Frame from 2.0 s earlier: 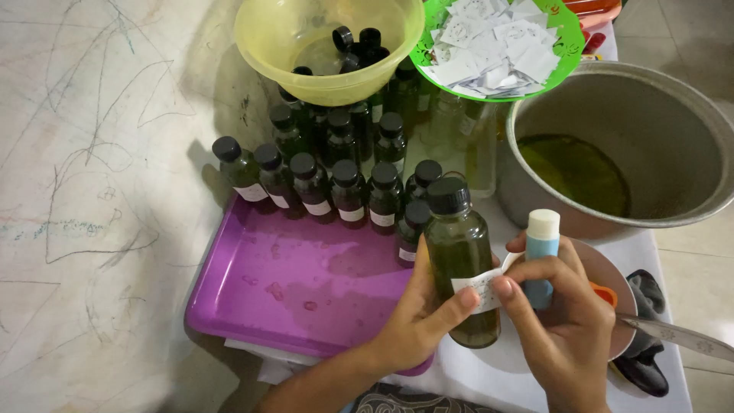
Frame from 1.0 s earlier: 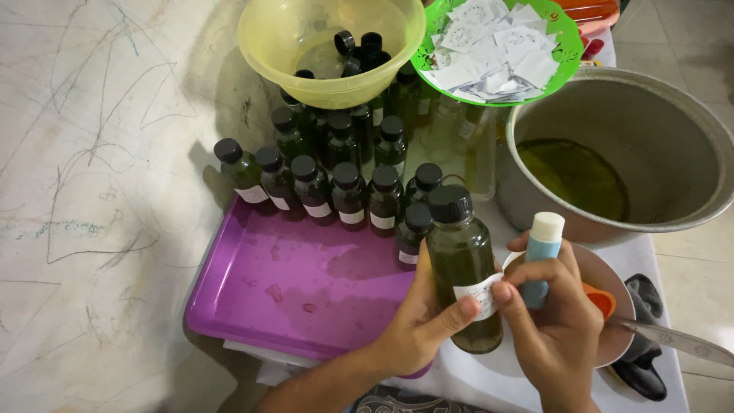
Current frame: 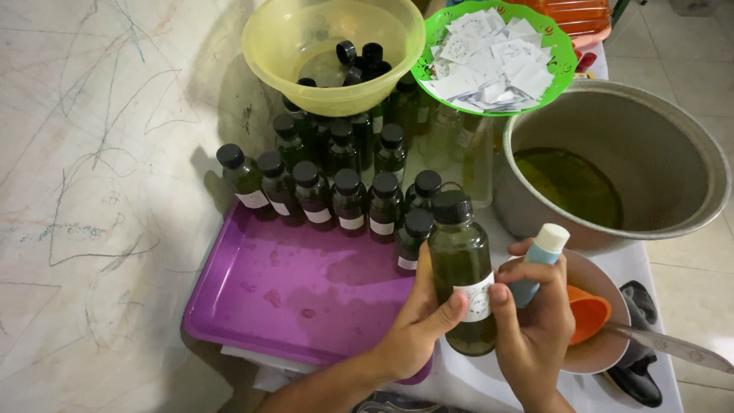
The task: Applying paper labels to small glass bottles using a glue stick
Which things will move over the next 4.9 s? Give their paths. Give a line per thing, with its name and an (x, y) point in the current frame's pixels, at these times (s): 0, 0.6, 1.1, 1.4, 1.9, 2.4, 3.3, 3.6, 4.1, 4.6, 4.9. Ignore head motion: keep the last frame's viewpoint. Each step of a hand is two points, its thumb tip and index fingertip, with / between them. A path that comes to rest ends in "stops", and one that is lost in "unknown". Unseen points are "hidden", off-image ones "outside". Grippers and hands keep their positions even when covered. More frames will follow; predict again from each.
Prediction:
small green bottle with black cap: (462, 275) (472, 287) (474, 288) (473, 287) (474, 287) (473, 283) (466, 289) (468, 295) (463, 296) (399, 260) (390, 263)
blue and white glue stick: (538, 263) (511, 245) (509, 243) (513, 245) (515, 251) (512, 254) (514, 264) (519, 265) (548, 264) (578, 284) (578, 285)
white paper label: (476, 299) (482, 314) (482, 313) (478, 309) (482, 305) (485, 297) (472, 309) (473, 320) (457, 322) (381, 297) (381, 291)
left hand: (463, 292)/(467, 243) (468, 296)/(482, 247) (463, 290)/(488, 249) (462, 284)/(488, 252) (463, 288)/(487, 246) (481, 331)/(485, 247) (478, 319)/(477, 260) (477, 324)/(481, 262) (483, 311)/(486, 261) (425, 287)/(403, 220) (414, 293)/(389, 230)
right hand: (502, 283)/(505, 281) (504, 283)/(507, 285) (507, 281)/(511, 284) (507, 278)/(507, 289) (502, 287)/(508, 284) (501, 313)/(506, 273) (484, 320)/(504, 293) (500, 314)/(512, 304) (527, 293)/(521, 283) (542, 303)/(558, 293) (536, 295)/(565, 292)

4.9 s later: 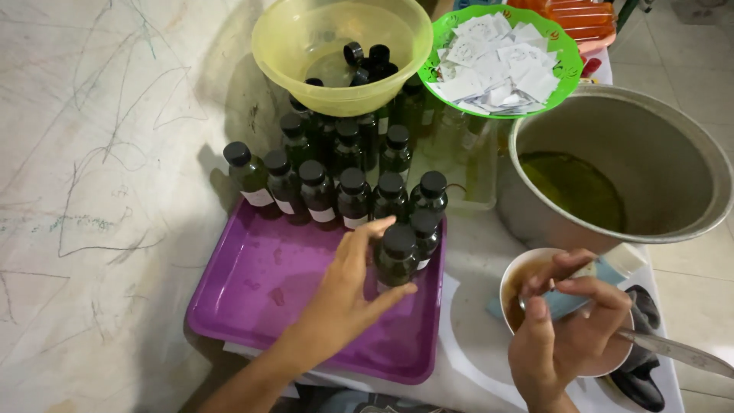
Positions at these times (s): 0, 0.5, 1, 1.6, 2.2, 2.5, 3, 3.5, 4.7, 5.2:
small green bottle with black cap: (395, 262) (373, 241) (379, 236) stops
small green bottle with black cap: (396, 156) (396, 156) (396, 156) (396, 156) (399, 161) (416, 155) (447, 111) (334, 199) (341, 233) (345, 231)
blue and white glue stick: (583, 286) (563, 281) (549, 276) (558, 266) (568, 276) (570, 276) (567, 277) (567, 278) (538, 278) (541, 276)
white paper label: (387, 288) (384, 268) (382, 254) stops
left hand: (419, 292)/(395, 229) (393, 263)/(367, 212) (389, 268)/(364, 214) (400, 268)/(355, 221) (416, 153)/(387, 147) (429, 141)/(421, 125) (454, 56)/outside (326, 169)/(318, 129) (354, 233)/(337, 184) (330, 114)/(289, 45)
right hand: (541, 295)/(570, 293) (513, 297)/(542, 289) (495, 293)/(524, 285) (539, 278)/(541, 276) (549, 285)/(593, 294) (552, 285)/(592, 294) (548, 288)/(590, 297) (546, 290)/(589, 298) (523, 287)/(566, 286) (525, 287)/(568, 287)

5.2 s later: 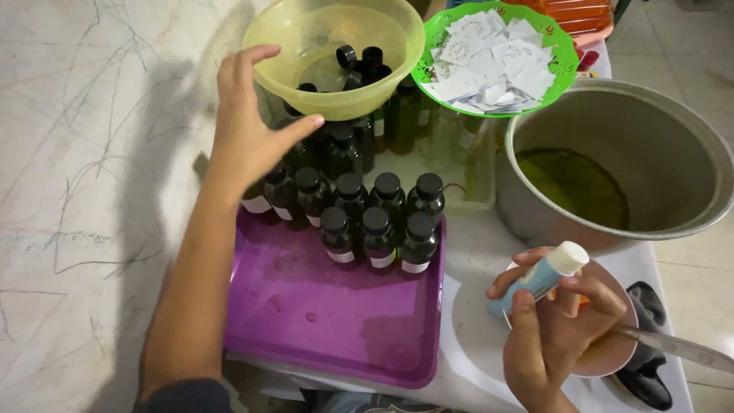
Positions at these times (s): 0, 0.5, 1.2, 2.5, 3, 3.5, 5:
small green bottle with black cap: (344, 155) (344, 155) hidden (369, 153) (421, 157) (434, 161) (434, 161)
yellow plastic bowl of caps: (334, 55) (306, 13) (510, 42) (508, 47) (508, 47) (511, 46) (311, 35)
left hand: (321, 120)/(277, 53) (303, 64)/(266, 45) (481, 96)/(450, 59) (378, 127)/(339, 120) (437, 145)/(403, 130) (470, 89)/outside (301, 100)/(276, 34)

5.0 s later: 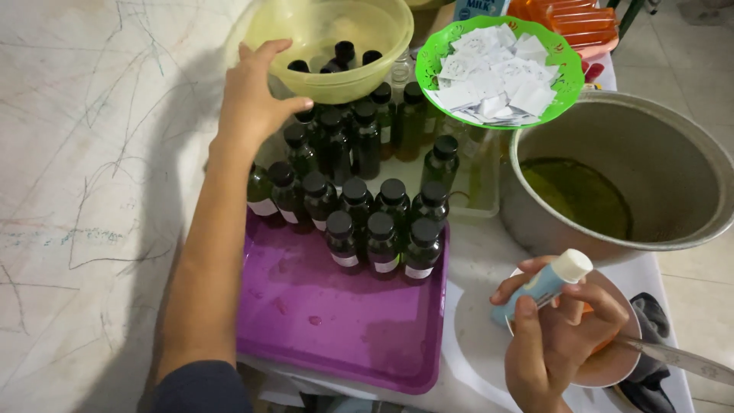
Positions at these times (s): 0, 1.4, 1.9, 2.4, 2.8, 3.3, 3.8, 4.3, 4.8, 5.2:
blue and white glue stick: (542, 287) (542, 289) (547, 289) (552, 279) (514, 266) (558, 259) (598, 325) (524, 321) (528, 319) (516, 323)
white paper label: hidden hidden (480, 30) (503, 278) (476, 271) (453, 270) (449, 268) (468, 284) (478, 285) (488, 273)
left hand: (312, 106)/(290, 42) (440, 89)/(457, 80) (467, 30)/(476, 43) (461, 297)/(489, 272) (450, 313)/(478, 269) (450, 279)/(470, 251) (439, 281)/(463, 244) (469, 299)/(492, 260) (474, 300)/(491, 258) (476, 298)/(494, 252)
right hand: (528, 298)/(570, 297) (530, 301)/(568, 301) (535, 307)/(578, 303) (510, 304)/(524, 268) (485, 283)/(484, 282) (545, 267)/(539, 240) (568, 315)/(611, 305) (499, 317)/(533, 300) (505, 310)/(536, 300) (493, 314)/(518, 299)

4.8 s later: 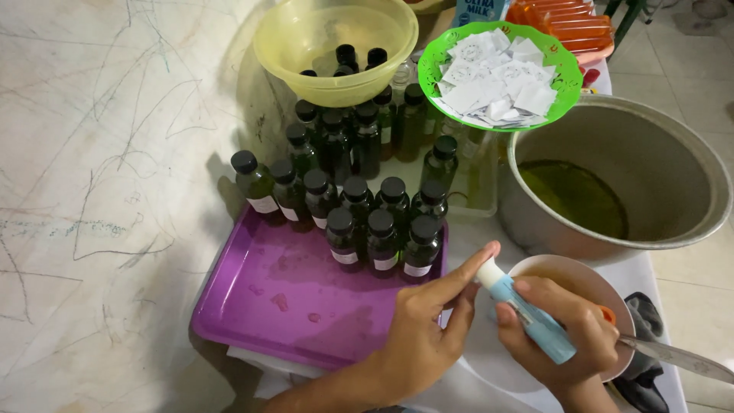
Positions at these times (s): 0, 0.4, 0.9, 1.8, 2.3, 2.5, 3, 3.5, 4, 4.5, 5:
blue and white glue stick: (525, 311) (514, 315) (514, 313) (526, 295) (512, 310) (518, 300) (501, 313) (491, 313) (493, 314) (518, 301) (494, 317)
white paper label: (477, 275) (487, 264) (490, 262) (476, 270) (483, 262) (473, 270) (474, 260) (471, 256) (473, 260) (471, 266) (475, 262)
left hand: (474, 290)/(490, 248) (475, 288)/(493, 243) (479, 286)/(494, 244) (478, 285)/(488, 241) (465, 274)/(488, 243) (462, 271)/(484, 243) (457, 268)/(480, 238) (452, 267)/(476, 236) (455, 266)/(481, 240) stops
right hand: (504, 302)/(533, 292) (492, 306)/(515, 291) (489, 303)/(512, 288) (504, 284)/(528, 274) (487, 300)/(507, 286) (498, 286)/(518, 279) (476, 304)/(494, 289) (468, 305)/(487, 291) (467, 305)/(486, 291) (493, 287)/(520, 276) (468, 308)/(487, 292)

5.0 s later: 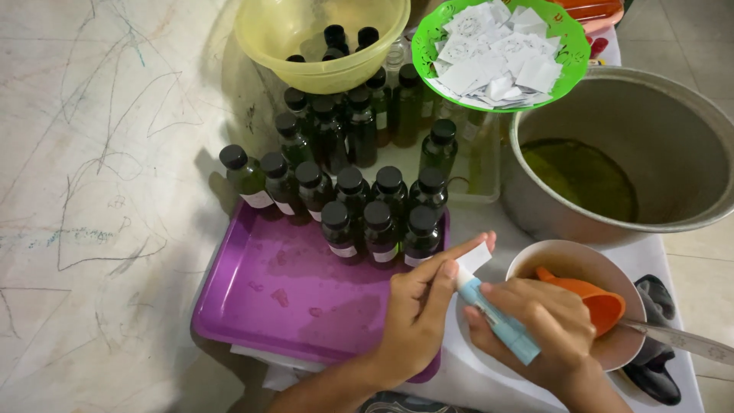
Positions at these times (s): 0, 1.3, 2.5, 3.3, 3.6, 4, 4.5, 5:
blue and white glue stick: (497, 313) (542, 299) (502, 306) (506, 309) (498, 315) (512, 306) (512, 316) (525, 305)
right hand: (469, 304)/(489, 288) (520, 282)/(552, 276) (477, 291)/(502, 282) (482, 295)/(504, 285) (475, 300)/(493, 290) (487, 288)/(511, 278) (493, 300)/(508, 292) (499, 288)/(528, 279)

